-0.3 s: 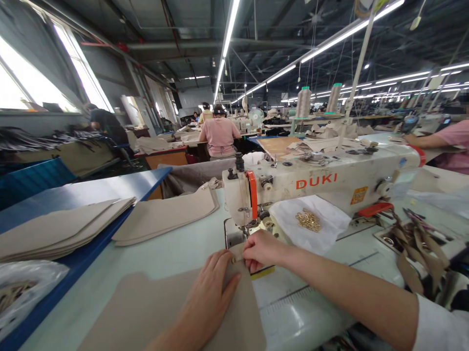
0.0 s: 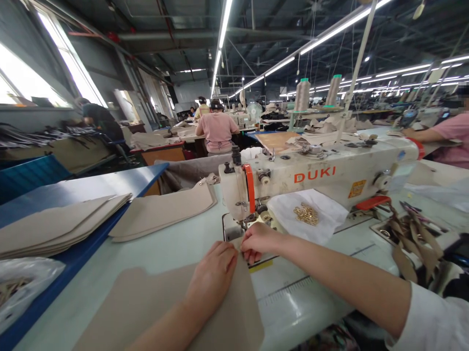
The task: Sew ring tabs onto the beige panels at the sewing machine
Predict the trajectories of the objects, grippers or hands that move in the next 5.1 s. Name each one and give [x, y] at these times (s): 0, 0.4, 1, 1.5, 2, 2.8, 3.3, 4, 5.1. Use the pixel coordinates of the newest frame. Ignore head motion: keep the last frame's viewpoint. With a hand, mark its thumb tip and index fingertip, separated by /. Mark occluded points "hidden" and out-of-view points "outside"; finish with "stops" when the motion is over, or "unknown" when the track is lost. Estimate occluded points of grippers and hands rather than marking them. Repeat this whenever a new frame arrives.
beige fabric panel: [172, 310] [174, 308] [175, 301] [176, 300] [177, 294] [177, 293] [175, 298] [191, 273] [189, 275]
beige tab with gold ring: [239, 250] [241, 248] [242, 249] [244, 255] [242, 251] [242, 251] [241, 249] [246, 233] [244, 237]
left hand: [235, 254]/[241, 261] [237, 253]/[242, 262] [237, 252]/[241, 261] [238, 252]/[242, 260] [239, 251]/[241, 259] [241, 251]/[244, 257] [240, 253]/[245, 256] [245, 236]/[250, 238] [241, 242]/[248, 234]
right hand: [238, 253]/[242, 255] [244, 249]/[245, 255] [249, 256]/[248, 260] [256, 280]/[252, 277] [247, 283]/[247, 283] [248, 276]/[247, 272] [247, 270]/[245, 266] [252, 250]/[249, 248] [251, 257]/[249, 253]

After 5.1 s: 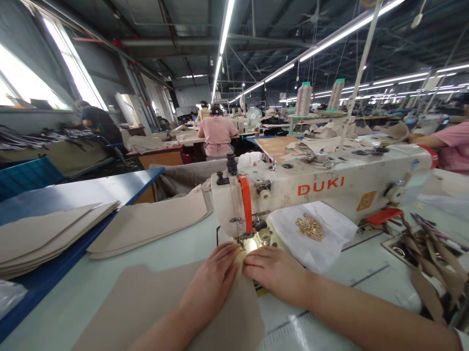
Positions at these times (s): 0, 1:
beige fabric panel: [174, 307] [179, 293]

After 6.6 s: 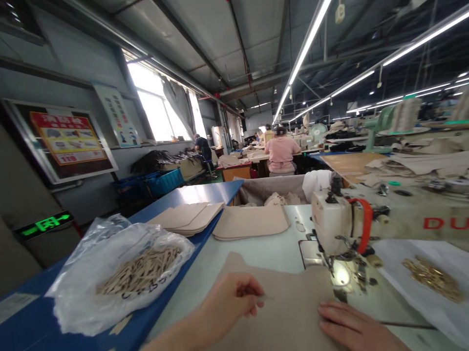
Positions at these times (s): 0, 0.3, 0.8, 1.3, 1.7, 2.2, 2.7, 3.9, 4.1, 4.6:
beige fabric panel: [275, 310] [276, 303] [296, 284] [298, 287] [271, 296] stops
beige tab strip: [264, 298] [306, 288] [302, 267] [307, 273] [306, 271] [311, 278] [321, 284] [319, 293] [319, 298] [319, 293]
small gold ring: hidden hidden hidden hidden [405, 252] [383, 274] [331, 284] [325, 292] [320, 298] [322, 294]
left hand: [254, 300]/[260, 296] [302, 293]/[302, 287] [298, 269]/[301, 269] [302, 275]/[303, 275] [303, 274]/[302, 274] [307, 278]/[309, 281] [316, 284]/[318, 289] [332, 296]/[319, 291] [329, 301]/[319, 297] [318, 299]/[317, 298]
right hand: [337, 344]/[312, 326] [336, 332]/[311, 321] [369, 302]/[351, 293] [391, 255]/[395, 254] [411, 255]/[400, 256] [393, 283]/[389, 281] [329, 287]/[333, 288] [323, 290]/[323, 294] [323, 296]/[324, 297] [332, 300]/[334, 309]

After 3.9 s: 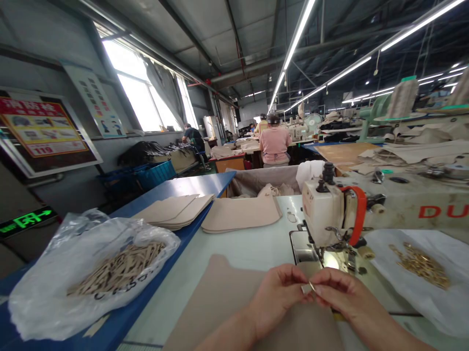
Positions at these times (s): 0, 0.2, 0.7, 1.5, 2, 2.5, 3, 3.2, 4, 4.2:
beige fabric panel: [245, 307] [245, 307] [245, 307] [245, 307] [245, 307] [258, 306] [261, 315] [263, 314] [269, 308] [269, 307]
beige tab strip: [307, 289] [307, 294] [307, 289] [309, 284] [311, 286] [325, 282] [318, 274] [320, 272] [323, 276] [323, 276]
small gold ring: [313, 288] [308, 294] [311, 289] [308, 285] [307, 286] [317, 280] [313, 273] hidden hidden hidden
left hand: [320, 293]/[307, 287] [317, 298]/[307, 293] [306, 295]/[305, 294] [310, 288]/[303, 286] [307, 287]/[303, 289] [312, 299]/[315, 283] [314, 281]/[318, 286] [320, 278]/[323, 289] stops
right hand: [311, 285]/[311, 288] [311, 293]/[312, 293] [320, 296]/[322, 305] [317, 291]/[314, 282] [319, 294]/[315, 297] [333, 288]/[333, 289] [319, 281]/[325, 283] [316, 278]/[326, 282] [333, 287]/[334, 295] [335, 289]/[334, 293]

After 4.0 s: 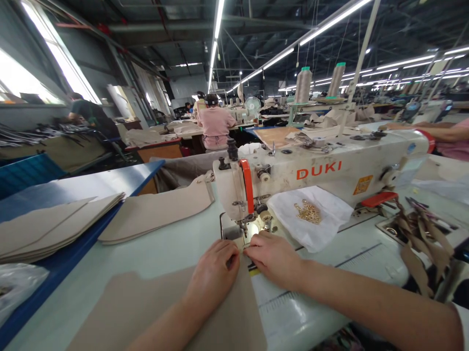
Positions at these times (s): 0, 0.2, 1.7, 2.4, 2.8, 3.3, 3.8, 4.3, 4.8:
beige fabric panel: [169, 312] [169, 312] [173, 296] [172, 298] [171, 303] [170, 303] [184, 271] [186, 264] [184, 280]
beige tab strip: [243, 251] [243, 250] [242, 256] [241, 255] [241, 252] [242, 250] [244, 234] [245, 232] [245, 237]
left hand: [236, 253]/[241, 262] [236, 253]/[240, 262] [238, 253]/[243, 259] [239, 252]/[242, 259] [237, 253]/[242, 260] [240, 251]/[245, 255] [242, 236]/[248, 240] [241, 233]/[247, 236] [242, 239]/[249, 235]
right hand: [250, 257]/[252, 263] [252, 257]/[252, 261] [245, 287]/[248, 286] [245, 282]/[244, 279] [245, 272]/[243, 270] [247, 269]/[246, 267] [251, 252]/[249, 250] [252, 248]/[249, 247] [252, 256]/[250, 253]

